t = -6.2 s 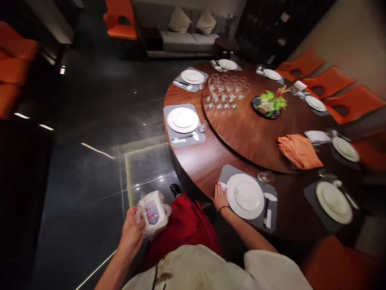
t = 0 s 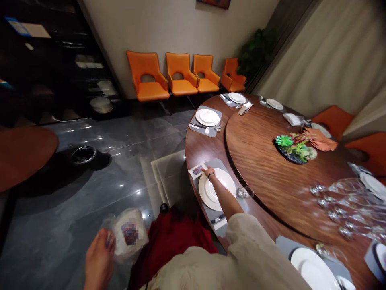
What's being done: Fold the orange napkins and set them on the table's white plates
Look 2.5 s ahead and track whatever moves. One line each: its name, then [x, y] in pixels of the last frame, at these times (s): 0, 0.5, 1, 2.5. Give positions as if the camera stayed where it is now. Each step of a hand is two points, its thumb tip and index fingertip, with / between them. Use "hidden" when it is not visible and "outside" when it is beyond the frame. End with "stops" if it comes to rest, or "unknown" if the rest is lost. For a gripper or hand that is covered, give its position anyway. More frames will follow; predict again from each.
clear plastic bag of wet wipe packets: [129, 234] [129, 165] [156, 120] [192, 74]
white wet wipe packet: [197, 170] [196, 173] hidden [213, 111]
left hand: [109, 235]/[110, 242] [117, 155]/[115, 161] [152, 109]/[152, 117] [191, 68]/[189, 70]
right hand: [202, 168]/[206, 168] [192, 170]/[200, 163] [157, 125]/[154, 123] [204, 101]/[211, 103]

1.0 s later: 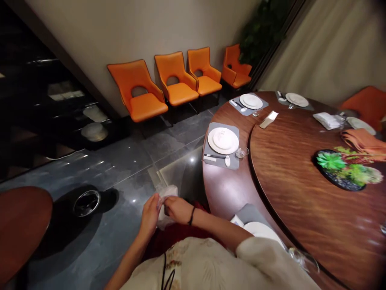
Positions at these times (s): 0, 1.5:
clear plastic bag of wet wipe packets: [167, 203] [194, 90]
left hand: [159, 194]/[160, 200] [192, 82]/[189, 85]
right hand: [170, 209]/[164, 204] [213, 119]/[221, 119]

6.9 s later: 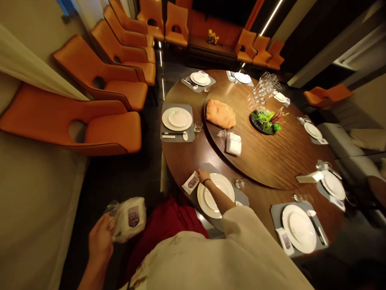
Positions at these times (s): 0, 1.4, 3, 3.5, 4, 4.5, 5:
clear plastic bag of wet wipe packets: [128, 218] [134, 123] [173, 63] [217, 108] [258, 150] [286, 143] [286, 143]
white wet wipe packet: [191, 182] [199, 175] stops
stack of orange napkins: [220, 114] [220, 114] [220, 114] [220, 114] [220, 114] [222, 115] [228, 120]
round wooden lazy Susan: [262, 137] [262, 137] [262, 137] [262, 137] [243, 121] [244, 122] [243, 119]
left hand: [112, 214]/[112, 216] [125, 99]/[129, 105] [178, 46]/[177, 52] [209, 65]/[210, 71] [215, 100]/[218, 100] [215, 103]/[219, 102] [211, 108]/[216, 111]
right hand: [198, 175]/[198, 173] [125, 124]/[130, 123] [167, 66]/[184, 65] unknown

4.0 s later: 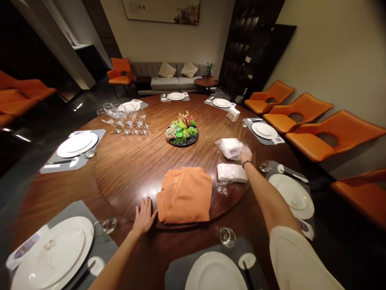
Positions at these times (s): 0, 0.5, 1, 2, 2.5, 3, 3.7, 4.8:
clear plastic bag of wet wipe packets: [230, 148] [225, 124] stops
orange cloth napkin: hidden hidden hidden hidden [236, 155] [232, 174] outside hidden
stack of orange napkins: [185, 195] [190, 193] [208, 185] [221, 175] [228, 168] stops
round wooden lazy Susan: [178, 155] [183, 155] [181, 157] [170, 158] [170, 158] [171, 158] [175, 157] [175, 157]
left hand: [155, 210]/[151, 199] [163, 209]/[157, 199] [182, 218]/[182, 204] [160, 208]/[164, 199] [171, 209]/[174, 199] [181, 203]/[180, 196] outside/[198, 276] unknown
right hand: [242, 149]/[242, 147] [207, 208]/[216, 193] [218, 183]/[224, 174] unknown

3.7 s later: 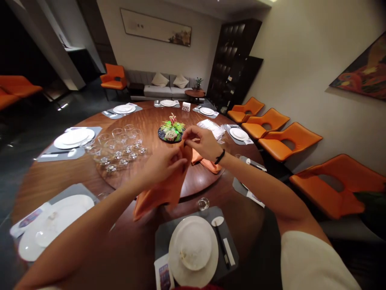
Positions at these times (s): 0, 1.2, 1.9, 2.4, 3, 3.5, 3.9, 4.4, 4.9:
orange cloth napkin: [169, 184] [123, 221] [177, 249] [159, 222] [181, 191] [178, 169] [180, 139] [177, 163] [177, 172]
left hand: [185, 160]/[179, 161] outside/[8, 154] [173, 216]/[169, 203] [134, 198]/[134, 191] [143, 189]/[137, 186] [151, 153]/[148, 147] [155, 124]/[155, 124] [164, 182]/[166, 184] [168, 175]/[169, 176]
right hand: [189, 138]/[187, 136] [226, 189]/[221, 173] [164, 201]/[167, 202] [202, 200]/[211, 196] [202, 164]/[206, 164] [198, 139]/[194, 130] [199, 112]/[194, 113] [193, 179]/[193, 180] [197, 188]/[192, 189]

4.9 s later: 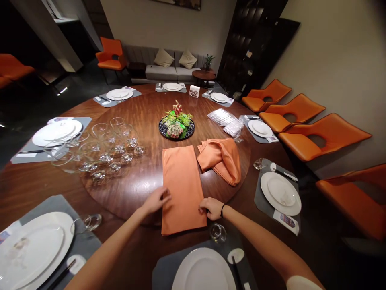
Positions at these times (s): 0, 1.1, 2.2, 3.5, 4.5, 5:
orange cloth napkin: [182, 188] [181, 188] [180, 179] [179, 179] [179, 186] [178, 183]
left hand: [170, 196]/[170, 196] [197, 156]/[194, 148] [163, 212]/[165, 211] [162, 204]/[163, 204] [163, 202]/[165, 200] [173, 205]/[170, 197]
right hand: [210, 214]/[203, 214] [192, 200]/[186, 190] [205, 203]/[204, 207] [200, 194]/[198, 194] [198, 198]/[198, 197] [198, 195]/[194, 191]

